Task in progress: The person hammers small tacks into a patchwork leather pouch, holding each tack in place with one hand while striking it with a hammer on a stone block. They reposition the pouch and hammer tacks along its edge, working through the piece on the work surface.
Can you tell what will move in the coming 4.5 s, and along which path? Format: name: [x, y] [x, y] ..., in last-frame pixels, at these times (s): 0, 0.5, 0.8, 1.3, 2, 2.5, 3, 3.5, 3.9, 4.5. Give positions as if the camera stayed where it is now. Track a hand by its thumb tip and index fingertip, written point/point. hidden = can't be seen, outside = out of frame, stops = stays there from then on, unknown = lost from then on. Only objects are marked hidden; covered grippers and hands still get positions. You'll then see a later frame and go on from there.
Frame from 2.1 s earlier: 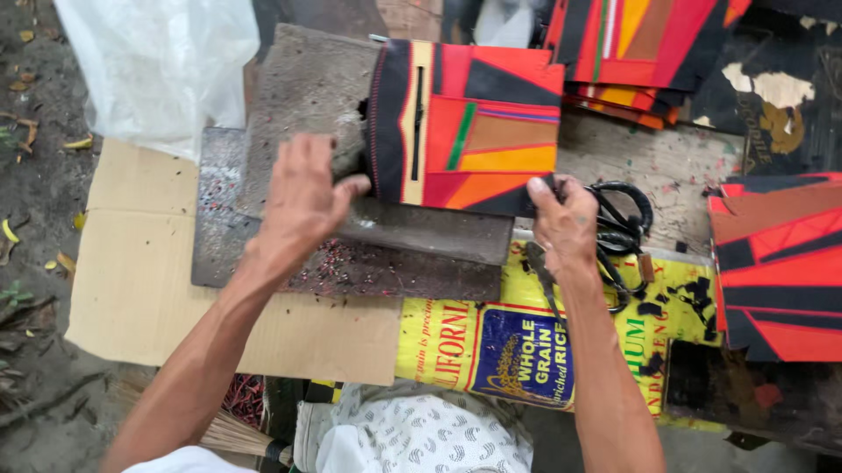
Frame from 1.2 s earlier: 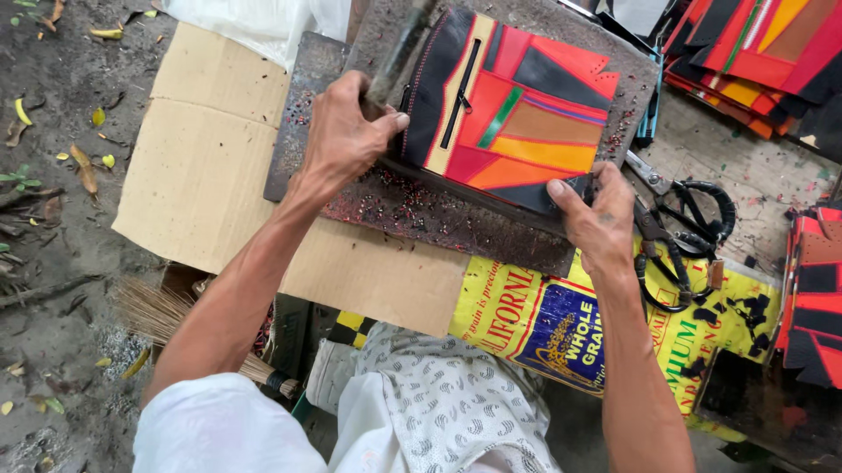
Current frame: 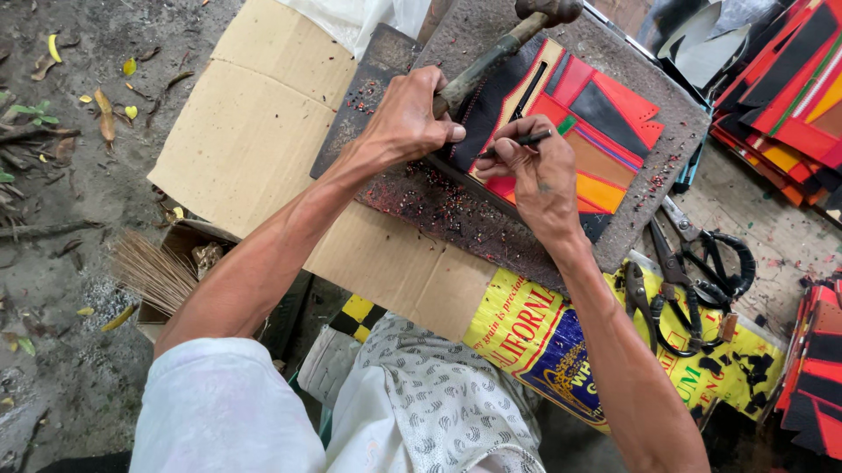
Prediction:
ball-peen hammer with wooden handle: [458, 89] [453, 103] [437, 68] [407, 38] [447, 61] [442, 104] [435, 103] [440, 90] [445, 78] [424, 105]
slim dark metal punch: [518, 143] [493, 137] [492, 133] [486, 134] [477, 134] [465, 133] [463, 132] [463, 134] [460, 136] [479, 139]
left hand: [461, 128]/[437, 101] [453, 148]/[422, 121] [461, 101]/[414, 101] [451, 36]/[421, 60] [460, 93]/[431, 76] [446, 114]/[402, 100] [432, 127]/[388, 118] [459, 48]/[446, 51] [439, 122]/[402, 109] [424, 129]/[384, 122]
right hand: [503, 139]/[504, 139] [486, 132]/[489, 135] [483, 130]/[486, 136] [471, 130]/[473, 140] [461, 135]/[465, 145] [451, 135]/[459, 144] [445, 136]/[469, 146] [450, 138]/[458, 144] [445, 140]/[456, 142] [466, 136]/[470, 142]

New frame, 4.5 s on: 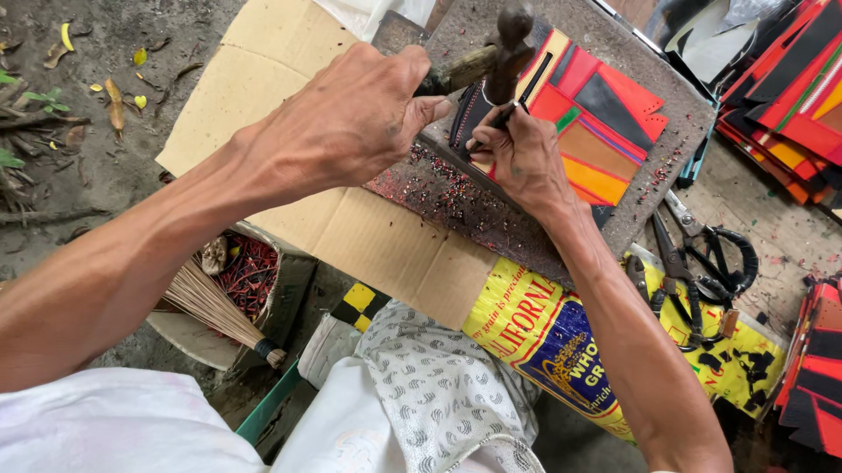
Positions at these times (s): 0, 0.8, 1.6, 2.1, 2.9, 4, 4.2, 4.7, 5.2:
ball-peen hammer with wooden handle: [445, 79] [457, 83] [467, 88] [443, 29] [448, 93] [447, 80] stops
slim dark metal punch: [493, 125] [501, 128] [489, 130] [487, 133] [661, 204] [558, 143] [557, 140] [649, 197] [635, 197]
left hand: [443, 104]/[402, 94] [455, 108]/[412, 94] [471, 110]/[430, 98] [509, 35]/[495, 27] [464, 133]/[438, 110] [469, 134]/[434, 99] [469, 127]/[437, 96] stops
right hand: [481, 121]/[484, 128] [478, 129]/[484, 137] [473, 134]/[482, 139] [473, 137]/[482, 141] [665, 187]/[653, 195] [563, 128]/[540, 143] [562, 124]/[543, 146] [625, 198]/[632, 189] [596, 188]/[609, 163]

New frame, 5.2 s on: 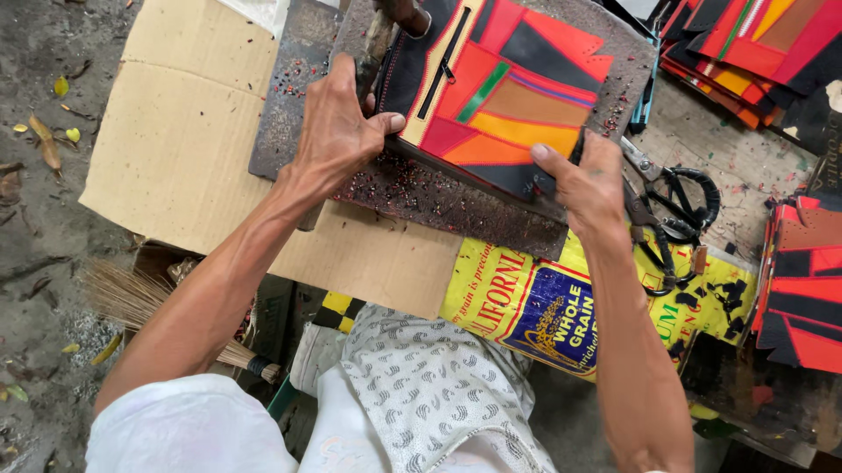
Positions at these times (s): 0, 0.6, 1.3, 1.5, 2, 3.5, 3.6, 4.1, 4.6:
multicolored patchwork leather pouch with zipper: [489, 95] [489, 95] [485, 94] [487, 86] [492, 85] stops
ball-peen hammer with wooden handle: [366, 72] [369, 65] [381, 62] [376, 68] [382, 61] stops
slim dark metal punch: [576, 151] [573, 148] [579, 129] [493, 129] [501, 124] [469, 104] [470, 106] [467, 103] [451, 113]
left hand: [399, 118]/[359, 94] [416, 118]/[362, 91] [404, 113]/[364, 88] [400, 112]/[362, 92] [410, 112]/[385, 71] [403, 123]/[391, 68] [406, 122]/[388, 73] [408, 112]/[394, 78] [404, 108]/[386, 72]
right hand: [536, 150]/[545, 122] [530, 149]/[541, 126] [590, 107]/[562, 124] [500, 102]/[476, 125] [511, 94]/[486, 116] [463, 94]/[467, 96] [464, 96]/[468, 98] [464, 93]/[464, 97] [440, 107]/[443, 112]

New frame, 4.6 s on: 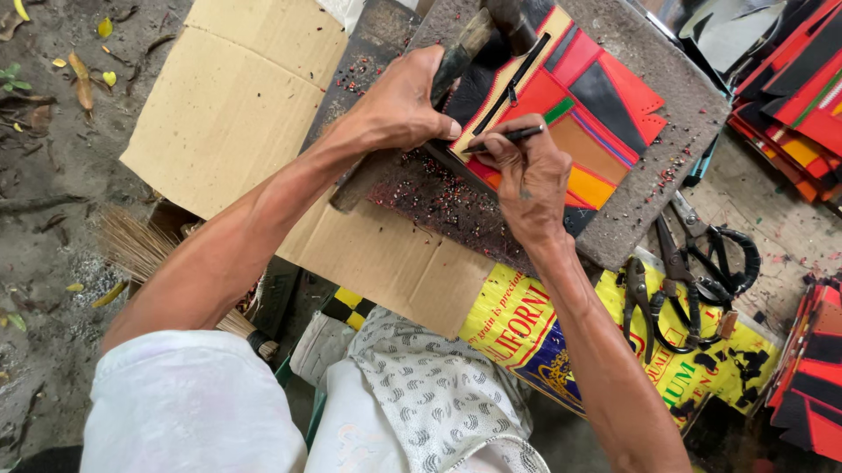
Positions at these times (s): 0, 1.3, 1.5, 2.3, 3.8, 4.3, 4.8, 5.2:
multicolored patchwork leather pouch with zipper: [555, 116] [599, 136] [627, 163] [650, 165] [539, 153] [575, 83] [562, 80] [565, 90]
ball-peen hammer with wooden handle: [447, 72] outside outside outside outside outside [444, 101] [349, 8]
slim dark metal punch: [504, 139] [623, 76] [690, 35] [766, 55] [642, 236] [670, 204] [651, 162] [644, 170]
left hand: [455, 124]/[444, 86] [518, 101]/[555, 26] [592, 101]/[650, 8] [651, 123]/[651, 95] [476, 87]/[472, 77] [475, 102]/[458, 85] [432, 115]/[427, 84] [357, 38]/[345, 25]
right hand: [494, 132]/[495, 136] [590, 103]/[578, 83] [624, 85]/[625, 62] [681, 127]/[690, 101] [613, 214]/[626, 203] [644, 194]/[655, 179] [620, 153]/[625, 152] [615, 159]/[625, 161]

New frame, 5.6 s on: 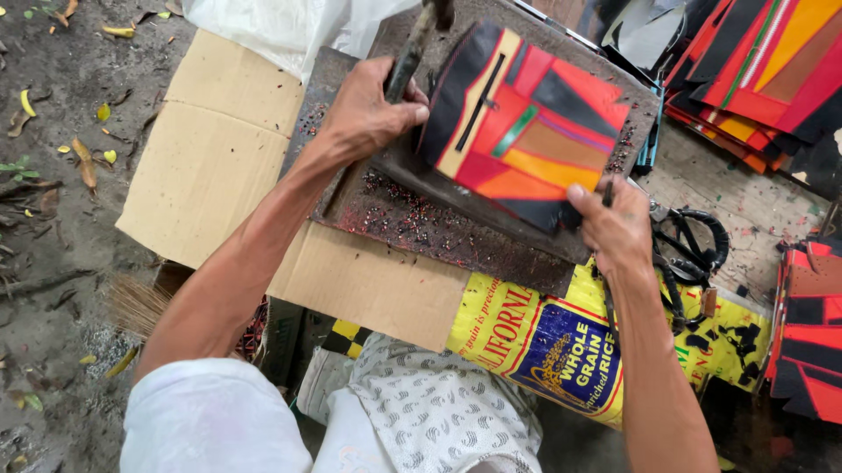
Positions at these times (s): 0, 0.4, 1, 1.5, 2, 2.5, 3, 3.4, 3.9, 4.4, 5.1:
ball-peen hammer with wooden handle: [401, 76] [412, 100] [429, 92] [430, 89] [431, 90] [426, 89] [424, 97] [428, 107] [432, 115] stops
slim dark metal punch: [608, 194] [602, 202] [594, 201] [587, 198] hidden hidden hidden hidden hidden [538, 153] [498, 155]
left hand: [421, 112]/[412, 101] [432, 136]/[413, 110] [441, 146]/[410, 105] [439, 150]/[416, 105] [436, 147]/[411, 109] [431, 150]/[420, 112] [431, 155]/[439, 116] [420, 156]/[434, 130] [431, 171]/[417, 132] [423, 160]/[418, 136] [423, 156]/[424, 133]
right hand: [572, 186]/[585, 188] [560, 196]/[573, 189] [557, 195]/[577, 192] [552, 196]/[606, 185] [533, 200]/[521, 178] [459, 192]/[446, 164] [462, 195]/[448, 174] [460, 193]/[448, 174] [467, 204]/[436, 174] [515, 153]/[498, 153] [482, 158]/[496, 147]

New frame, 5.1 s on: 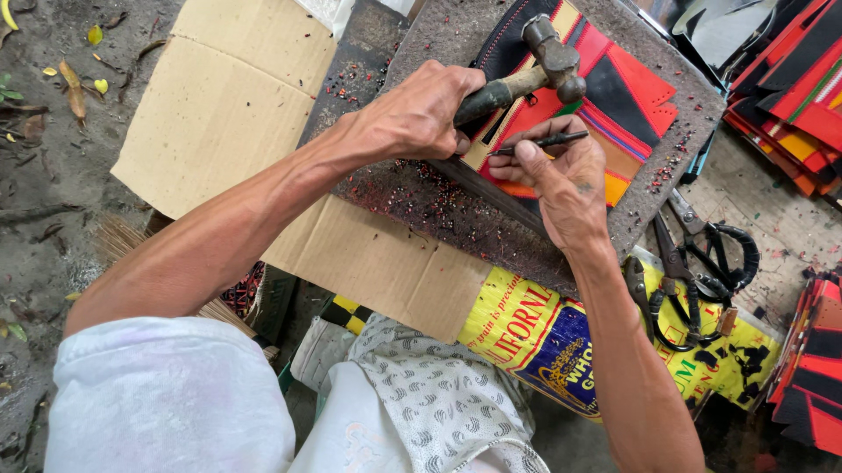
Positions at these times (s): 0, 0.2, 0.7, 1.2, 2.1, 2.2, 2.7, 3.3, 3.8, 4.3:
ball-peen hammer with wooden handle: [484, 99] [486, 97] [487, 98] [486, 98] [479, 111] [478, 124] [466, 117] [467, 85] [416, 137] [419, 136]
slim dark metal punch: [539, 143] [539, 139] [505, 146] [499, 147] [500, 130] [499, 128] [484, 129] [477, 127] [483, 121] [503, 127]
left hand: [454, 134]/[459, 108] [455, 134]/[460, 108] [458, 136]/[462, 109] [460, 140]/[463, 111] [489, 150]/[449, 125] [474, 152]/[440, 134] [469, 140]/[425, 122] [471, 105]/[470, 78] [412, 161]/[382, 153] [410, 163]/[381, 155]
right hand: [522, 144]/[538, 133] [529, 134]/[541, 131] [494, 140]/[510, 143] [485, 139]/[501, 145] [481, 137]/[483, 133] [478, 132]/[484, 135] [467, 132]/[479, 134] [458, 132]/[476, 132] [473, 132]/[478, 130] [491, 129]/[493, 133]

